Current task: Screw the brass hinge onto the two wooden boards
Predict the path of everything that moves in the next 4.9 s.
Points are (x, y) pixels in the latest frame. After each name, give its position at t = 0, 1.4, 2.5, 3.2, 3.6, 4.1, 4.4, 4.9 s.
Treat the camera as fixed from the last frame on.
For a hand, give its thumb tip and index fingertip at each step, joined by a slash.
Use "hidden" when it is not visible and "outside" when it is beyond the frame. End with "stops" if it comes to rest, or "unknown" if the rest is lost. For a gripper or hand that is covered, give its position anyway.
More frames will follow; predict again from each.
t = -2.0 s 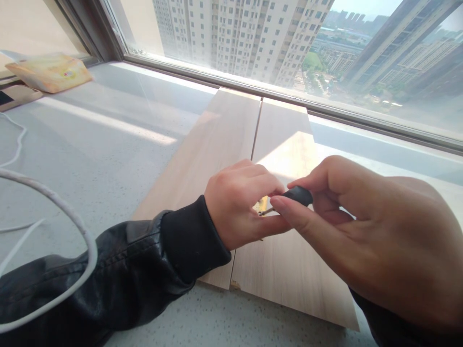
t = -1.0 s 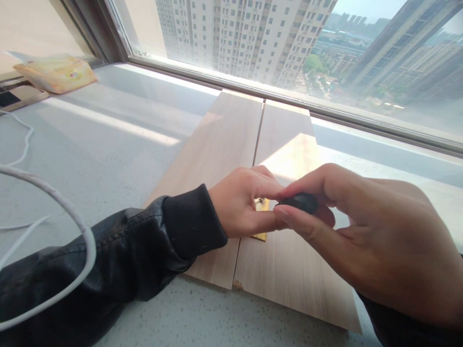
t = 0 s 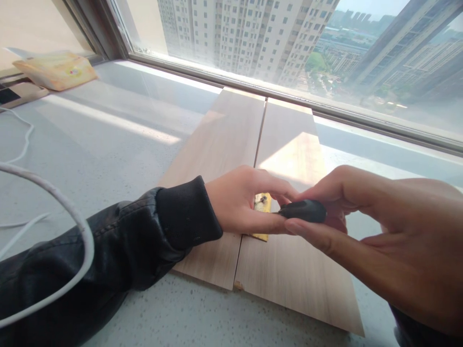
black-handled screwdriver: (298, 211) (298, 184) (289, 180) (284, 199) (290, 184) (284, 200) (287, 201) (285, 193)
left hand: (307, 234)/(306, 220) (306, 207)/(278, 200) (294, 196)/(276, 205) (282, 215)/(292, 215) (307, 203)/(268, 198) (302, 221)/(301, 215) (301, 218)/(297, 217) (302, 213)/(271, 205)
right hand: (289, 218)/(306, 209) (280, 185)/(309, 199) (276, 180)/(285, 182) (281, 206)/(287, 198) (281, 190)/(316, 198) (286, 217)/(275, 197) (290, 211)/(295, 205) (266, 197)/(280, 196)

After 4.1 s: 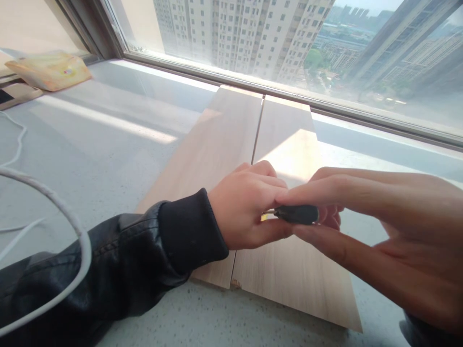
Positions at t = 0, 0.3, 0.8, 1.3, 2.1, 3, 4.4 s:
black-handled screwdriver: (292, 213) (294, 212) (293, 204) (294, 217) (292, 204) (296, 205) (293, 201)
left hand: (309, 231)/(307, 223) (308, 229)/(303, 225) (309, 223)/(276, 213) (308, 232)/(310, 233) (310, 229)/(297, 222) (311, 231)/(283, 217) (300, 220)/(279, 224)
right hand: (295, 231)/(282, 210) (297, 223)/(302, 216) (273, 210)/(287, 207) (294, 230)/(283, 210) (280, 208)/(306, 209) (284, 214)/(308, 214) (282, 205)/(299, 207)

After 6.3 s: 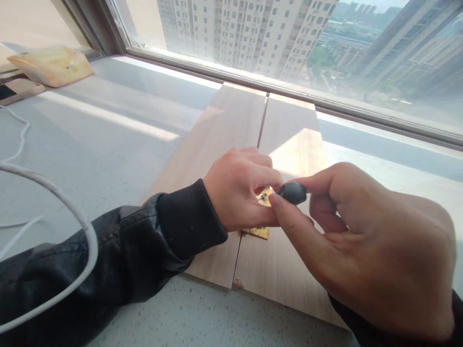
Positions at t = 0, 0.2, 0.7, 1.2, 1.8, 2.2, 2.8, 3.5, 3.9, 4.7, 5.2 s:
black-handled screwdriver: (290, 194) (295, 193) (291, 199) (294, 205) (294, 198) (296, 208) (294, 193) (291, 192) (294, 196) (295, 184) (293, 190)
left hand: (302, 217)/(270, 210) (305, 216)/(275, 211) (309, 220)/(283, 219) (307, 227)/(286, 223) (314, 218)/(298, 216) (311, 231)/(281, 228) (316, 212)/(278, 210) (310, 213)/(292, 210) (301, 221)/(281, 221) (301, 200)/(275, 207) (306, 204)/(294, 206)
right hand: (283, 196)/(304, 205) (287, 192)/(312, 208) (295, 203)/(302, 202) (296, 210)/(312, 216) (294, 204)/(290, 191) (288, 213)/(309, 212) (284, 196)/(303, 195) (284, 201)/(280, 187) (281, 203)/(300, 195) (271, 181)/(318, 193) (277, 196)/(306, 200)

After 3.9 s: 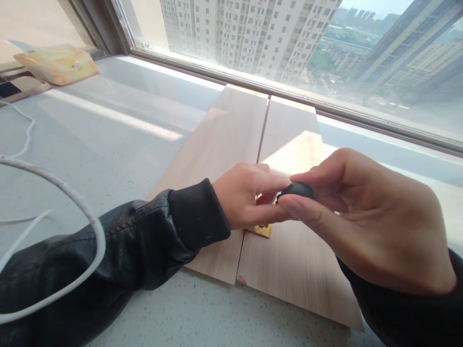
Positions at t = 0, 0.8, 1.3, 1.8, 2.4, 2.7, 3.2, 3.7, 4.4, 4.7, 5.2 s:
black-handled screwdriver: (294, 192) (295, 180) (293, 185) (292, 189) (298, 180) (296, 187) (301, 187) (300, 187) (304, 197) (306, 191) (304, 186)
left hand: (300, 216)/(280, 216) (300, 196)/(275, 203) (304, 200)/(293, 203) (301, 204)/(289, 210) (301, 200)/(284, 201) (302, 205)/(293, 207) (302, 210)/(297, 207) (283, 204)/(304, 200) (282, 213)/(302, 207) (301, 207)/(280, 206) (302, 207)/(287, 210)
right hand: (281, 198)/(299, 191) (272, 178)/(315, 188) (277, 192)/(304, 195) (281, 190)/(313, 201) (289, 174)/(327, 196) (282, 189)/(291, 180) (284, 188)/(311, 193) (277, 189)/(312, 201) (283, 193)/(333, 213) (286, 185)/(342, 217) (292, 194)/(323, 208)

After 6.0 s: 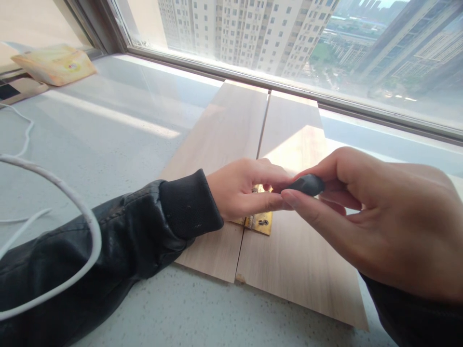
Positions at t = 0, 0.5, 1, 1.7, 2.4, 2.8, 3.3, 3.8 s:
black-handled screwdriver: (302, 186) (302, 183) (309, 204) (304, 196) (291, 193) (298, 206) stops
left hand: (303, 208)/(306, 207) (306, 207)/(298, 200) (278, 155)/(268, 180) (278, 173)/(272, 190) (297, 228)/(273, 221) (310, 262)/(292, 223) (317, 253)/(307, 234) (318, 243)/(295, 220)
right hand: (287, 192)/(316, 198) (287, 185)/(307, 193) (299, 204)/(317, 206) (292, 194)/(305, 199) (269, 207)/(288, 196) (276, 218)/(290, 210) (294, 224)/(281, 204) (289, 224)/(284, 194)

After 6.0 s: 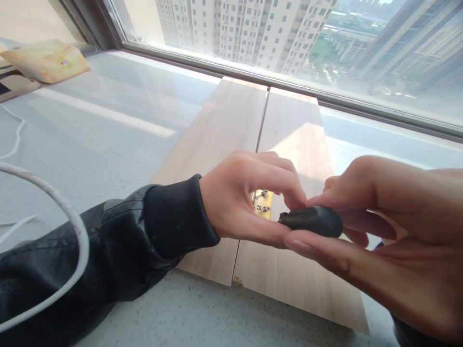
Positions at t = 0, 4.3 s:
left hand: (322, 256)/(306, 227) (304, 257)/(312, 249)
right hand: (286, 240)/(322, 229) (286, 248)/(333, 244)

